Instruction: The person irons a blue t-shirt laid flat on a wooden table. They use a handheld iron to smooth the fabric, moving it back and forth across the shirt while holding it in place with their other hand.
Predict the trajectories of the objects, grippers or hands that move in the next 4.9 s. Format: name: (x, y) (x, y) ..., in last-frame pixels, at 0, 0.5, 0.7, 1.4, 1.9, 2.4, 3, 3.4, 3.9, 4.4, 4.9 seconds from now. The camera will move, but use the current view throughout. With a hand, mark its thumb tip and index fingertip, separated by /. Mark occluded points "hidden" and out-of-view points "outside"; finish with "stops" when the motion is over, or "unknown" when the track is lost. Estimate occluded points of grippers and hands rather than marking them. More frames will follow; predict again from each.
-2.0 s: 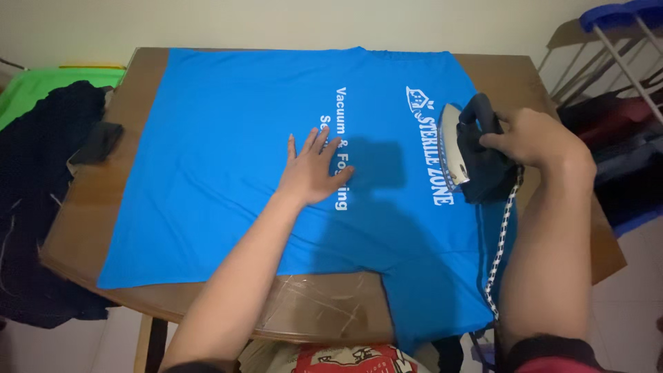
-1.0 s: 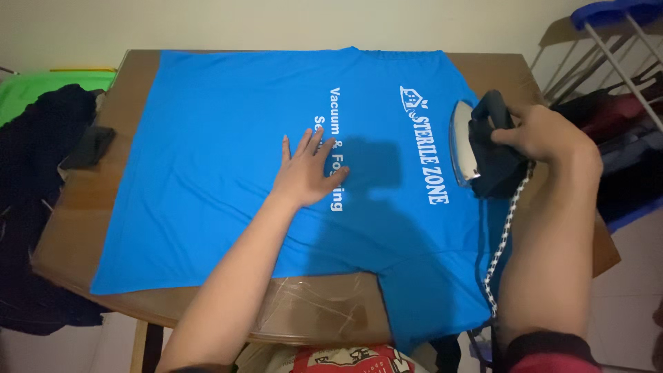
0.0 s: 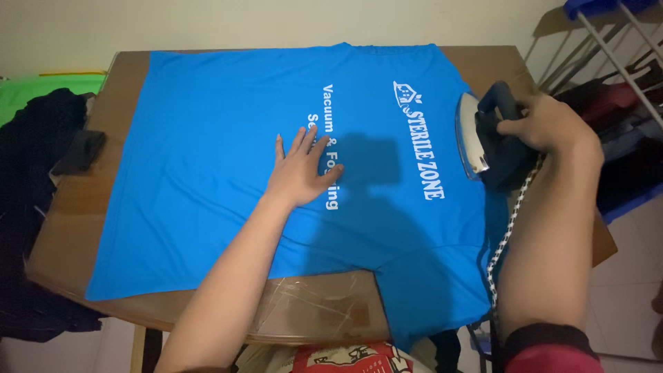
black and white clothes iron: (494, 140) (506, 143) (511, 150) (509, 141) (532, 101) (576, 88) (576, 95) (539, 106) stops
blue printed t-shirt: (299, 170) (299, 170) (299, 170) (299, 170) (299, 170) (299, 170) (299, 170) (299, 170) (299, 170) (309, 199) (307, 214)
left hand: (342, 172)/(324, 138) (341, 171)/(325, 137) (340, 172)/(323, 138) (340, 172)/(324, 139) (340, 171)/(324, 139) (341, 171)/(325, 139) (345, 169)/(327, 136) (333, 137)/(322, 118) (238, 98)/(232, 95) (243, 149)/(227, 136) (247, 125)/(219, 111)
right hand: (501, 131)/(510, 108) (514, 133)/(533, 117) (524, 147)/(545, 125) (519, 133)/(536, 105) (566, 93)/(577, 86) (612, 87)/(595, 91) (595, 103)/(597, 92) (653, 109)/(651, 106) (404, 77)/(411, 61) (399, 148)/(411, 123) (388, 120)/(403, 89)

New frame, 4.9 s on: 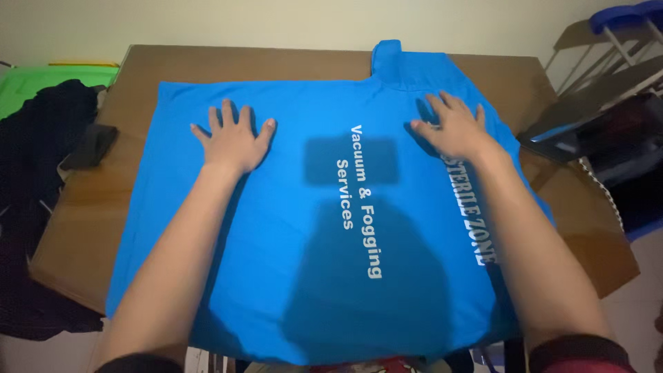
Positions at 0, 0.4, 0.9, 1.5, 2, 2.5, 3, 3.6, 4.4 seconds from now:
black and white clothes iron: (590, 124) (590, 124) (590, 124) (590, 124) (590, 124) (590, 124) (600, 115) (516, 149) (507, 154)
blue printed t-shirt: (327, 216) (336, 221) (340, 228) (337, 234) (335, 229) (325, 220) stops
left hand: (273, 122)/(245, 107) (263, 110)/(251, 98) (239, 120)/(213, 100) (235, 98)/(201, 86) (284, 110)/(259, 86) (405, 160)/(405, 132) (418, 170)/(411, 139) (417, 165)/(411, 135) (414, 165)/(408, 137)
right hand: (414, 126)/(431, 96) (438, 114)/(448, 95) (429, 135)/(439, 111) (387, 125)/(388, 102) (405, 123)/(412, 100) outside outside/(612, 119) (531, 104)/(539, 124) (516, 107)/(523, 133)

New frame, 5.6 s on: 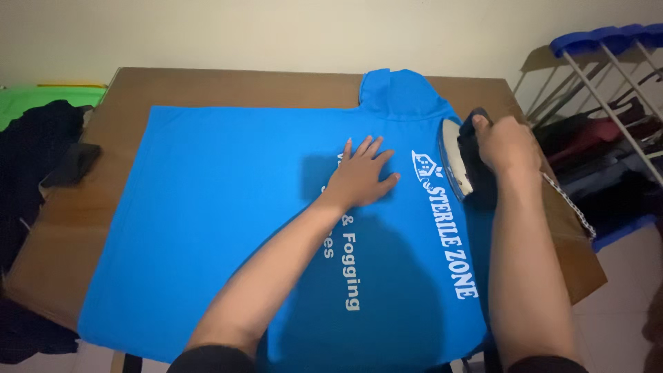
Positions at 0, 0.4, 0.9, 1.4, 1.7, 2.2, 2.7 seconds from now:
black and white clothes iron: (471, 160) (478, 168) (475, 170) (468, 170) (458, 160) (453, 160) (443, 161)
left hand: (396, 178)/(390, 151) (379, 171)/(371, 145) (376, 166)/(367, 140) stops
right hand: (477, 117)/(497, 137) (486, 150)/(498, 131) (480, 155)/(492, 137) (472, 153)/(482, 133) (463, 144)/(472, 129) (457, 146)/(466, 129) (448, 143)/(458, 128)

